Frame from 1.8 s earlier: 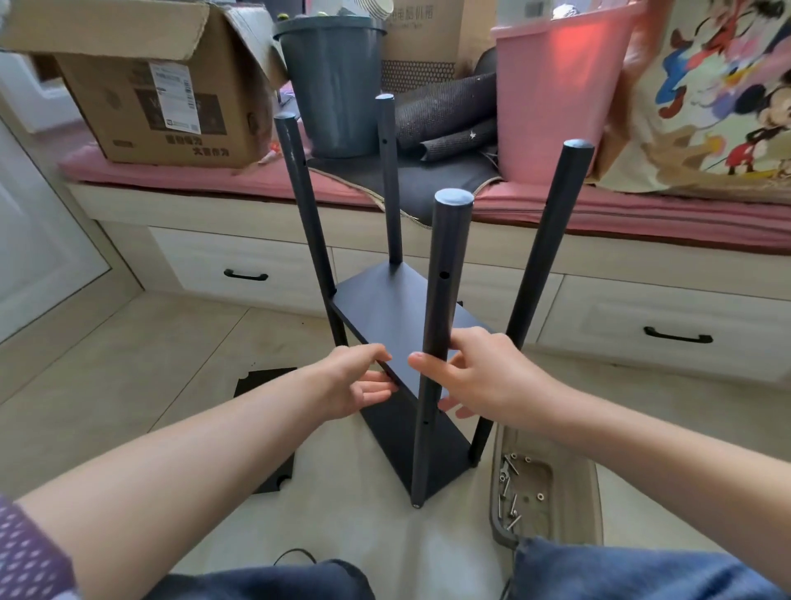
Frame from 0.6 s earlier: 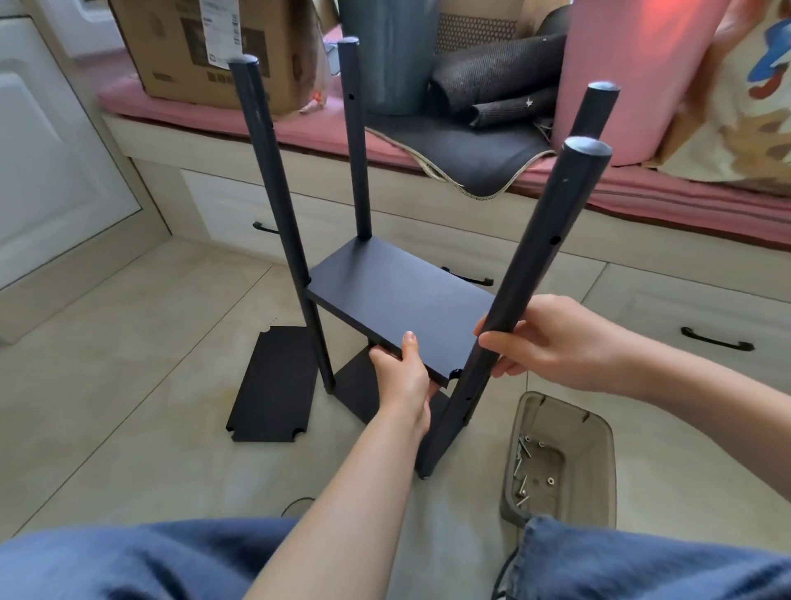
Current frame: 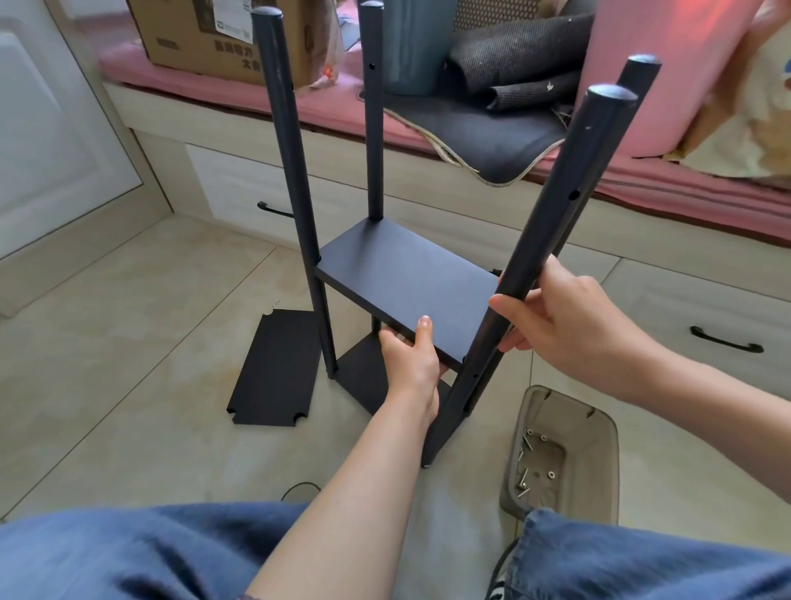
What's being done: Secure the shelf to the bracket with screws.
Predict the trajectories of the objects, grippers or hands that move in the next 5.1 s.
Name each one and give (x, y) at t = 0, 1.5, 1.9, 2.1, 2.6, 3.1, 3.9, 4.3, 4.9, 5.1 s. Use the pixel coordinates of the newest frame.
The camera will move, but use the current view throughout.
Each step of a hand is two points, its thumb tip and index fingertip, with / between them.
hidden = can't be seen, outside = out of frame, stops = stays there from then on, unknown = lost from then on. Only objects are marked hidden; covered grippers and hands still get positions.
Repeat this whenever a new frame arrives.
black four-post shelf rack: (405, 285) (420, 280) (428, 276) (424, 277) (432, 277) (429, 277) (444, 275) (444, 274) (432, 273) (431, 273)
left hand: (424, 316)/(407, 315) (476, 322)/(433, 325) (479, 331)/(443, 291) (485, 334)/(490, 313) (529, 342)/(498, 321) (528, 334)/(497, 324) (529, 322)/(497, 314) (531, 322)/(500, 317) stops
right hand: (487, 297)/(503, 284) (530, 281)/(543, 271) (532, 280)/(540, 267) (532, 280)/(542, 268) (529, 279)/(538, 267) (569, 355)/(566, 353) (529, 438)/(532, 441) (529, 444)/(528, 445) (557, 354)/(563, 356) (542, 352)/(553, 353)

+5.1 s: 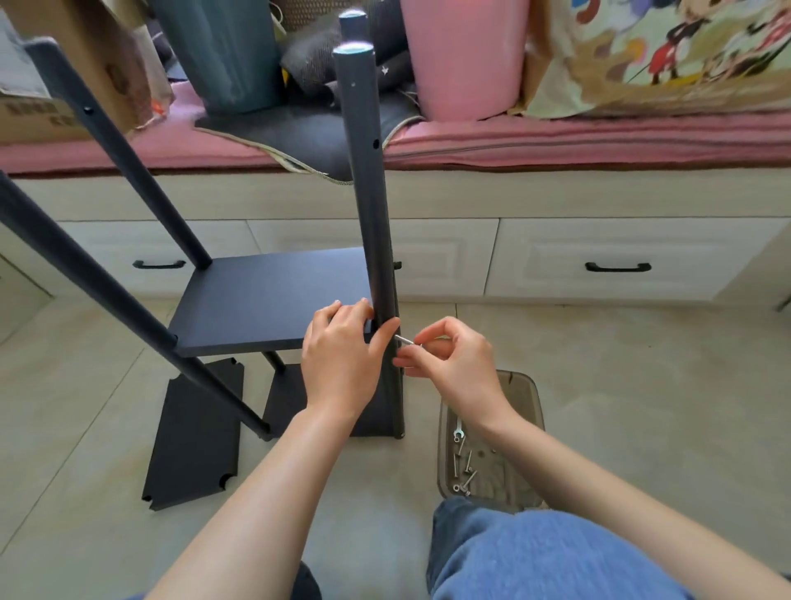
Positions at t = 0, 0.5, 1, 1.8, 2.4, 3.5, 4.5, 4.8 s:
left hand: (391, 318)/(373, 319) (388, 321)/(368, 312) (351, 361)/(333, 344) (365, 320)/(367, 321) (366, 320)/(367, 322) (366, 321)/(369, 321) (361, 314)/(368, 323) (362, 313)/(369, 322)
right hand: (406, 347)/(418, 344) (399, 348)/(415, 349) (390, 341)/(404, 340) (392, 348)/(412, 341) (392, 345)/(414, 341) (404, 337)/(395, 347) (403, 332)/(402, 359) (394, 328)/(398, 353)

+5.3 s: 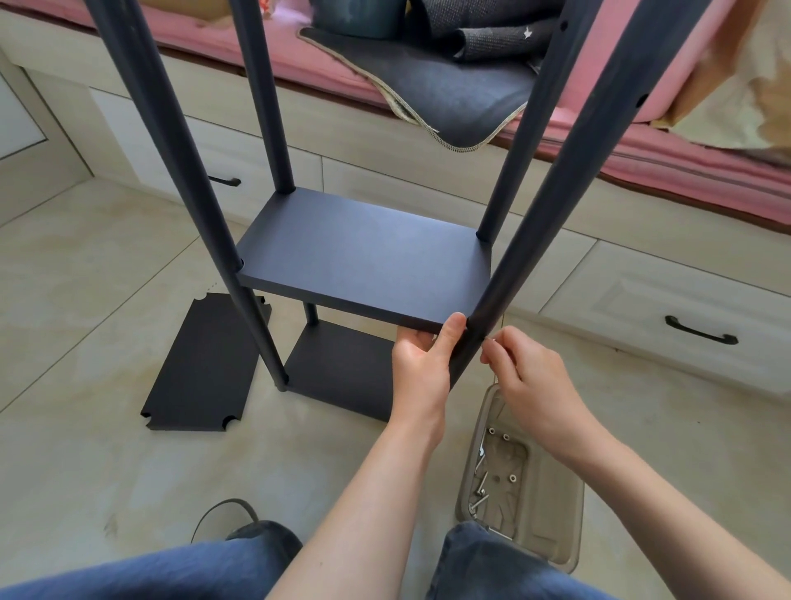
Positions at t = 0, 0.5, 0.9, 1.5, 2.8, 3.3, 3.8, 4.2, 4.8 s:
left hand: (461, 319)/(447, 317) (463, 314)/(445, 311) (460, 315)/(442, 306) (455, 309)/(443, 306) (457, 316)/(443, 309) (448, 320)/(441, 315) stops
right hand: (487, 339)/(487, 366) (488, 336)/(491, 374) (480, 339)/(476, 298) (484, 352)/(478, 315) (469, 346)/(462, 301) (467, 357)/(458, 318) (461, 358)/(472, 322) (460, 349)/(471, 315) (467, 359)/(461, 332)

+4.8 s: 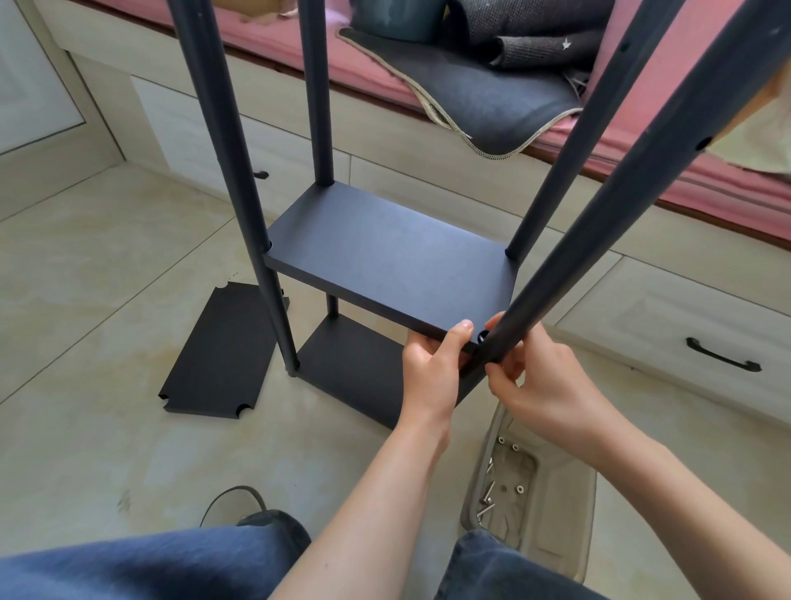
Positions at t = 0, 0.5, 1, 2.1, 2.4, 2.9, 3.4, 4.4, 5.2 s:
right hand: (489, 366)/(486, 339) (499, 375)/(489, 331) (486, 353)/(511, 335) (473, 367)/(509, 353) (481, 364)/(494, 389) (480, 369)/(500, 387) (476, 359)/(493, 379) (497, 365)/(488, 380) (502, 359)/(489, 385)

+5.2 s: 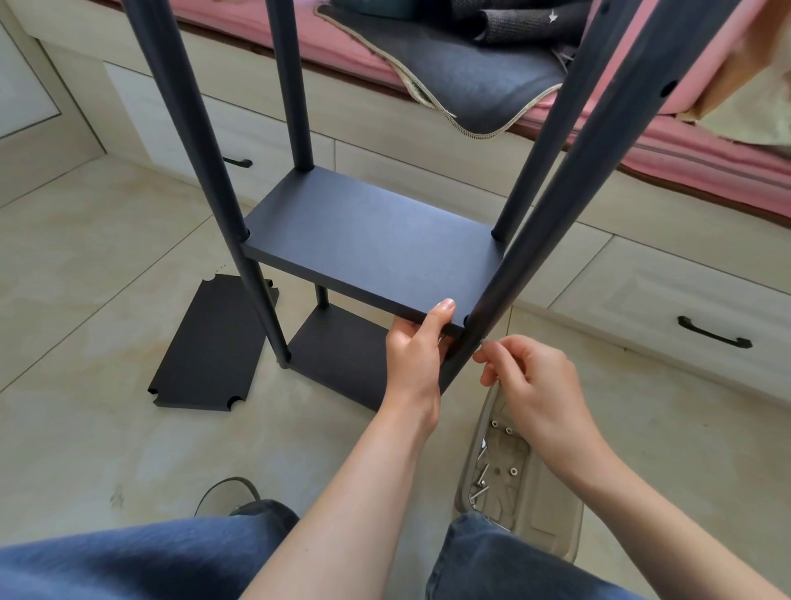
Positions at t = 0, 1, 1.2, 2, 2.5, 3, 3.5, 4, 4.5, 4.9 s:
left hand: (450, 305)/(447, 299) (453, 296)/(448, 294) (454, 292)/(446, 296) (455, 298)/(450, 303) (463, 301)/(454, 299) (456, 310)/(462, 318) (459, 307)/(462, 315) (466, 304)/(476, 333) (474, 307)/(483, 334) (459, 308)/(469, 326)
right hand: (488, 342)/(474, 368) (476, 345)/(492, 351) (475, 356)/(491, 360) (487, 348)/(491, 359) (489, 344)/(494, 357) (477, 351)/(489, 373) (484, 340)/(479, 371) (474, 351)/(490, 372) (487, 350)/(493, 384) (482, 345)/(494, 376)

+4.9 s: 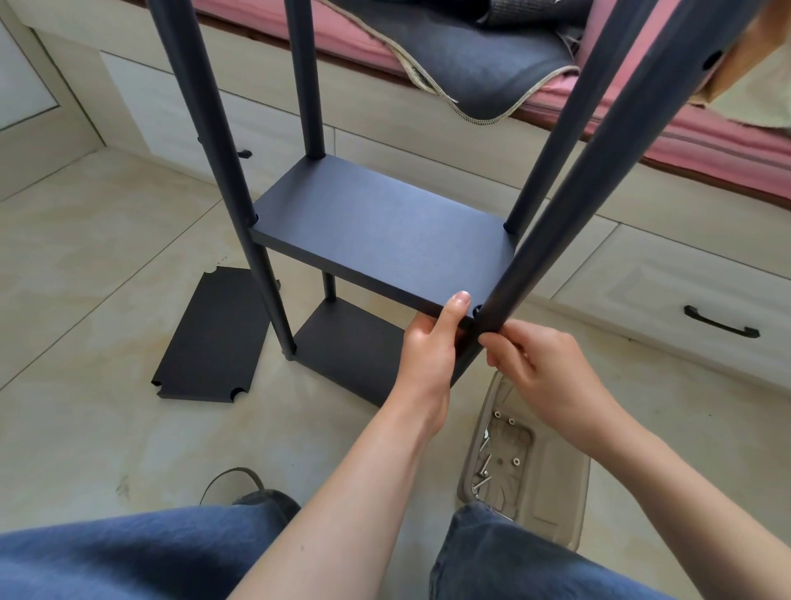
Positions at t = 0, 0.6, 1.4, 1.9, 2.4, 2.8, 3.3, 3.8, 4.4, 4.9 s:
black four-post shelf rack: (383, 233) (384, 220) (388, 202) (387, 199) (383, 201) (375, 215) (375, 215) (378, 218) (377, 222) (374, 225)
left hand: (461, 297)/(471, 316) (460, 283)/(475, 290) (449, 255)/(449, 253) (450, 251)/(450, 250) (450, 256)/(452, 260) (451, 277)/(445, 272) (450, 272)/(449, 271) (454, 276)/(453, 276) (456, 283)/(452, 284) (450, 294)/(445, 300)
right hand: (484, 335)/(497, 366) (476, 316)/(501, 282) (472, 287)/(484, 248) (466, 282)/(477, 253) (466, 287)/(475, 262) (458, 307)/(466, 274) (457, 318)/(471, 284) (468, 335)/(477, 294) (469, 330)/(481, 300) (460, 334)/(472, 298)

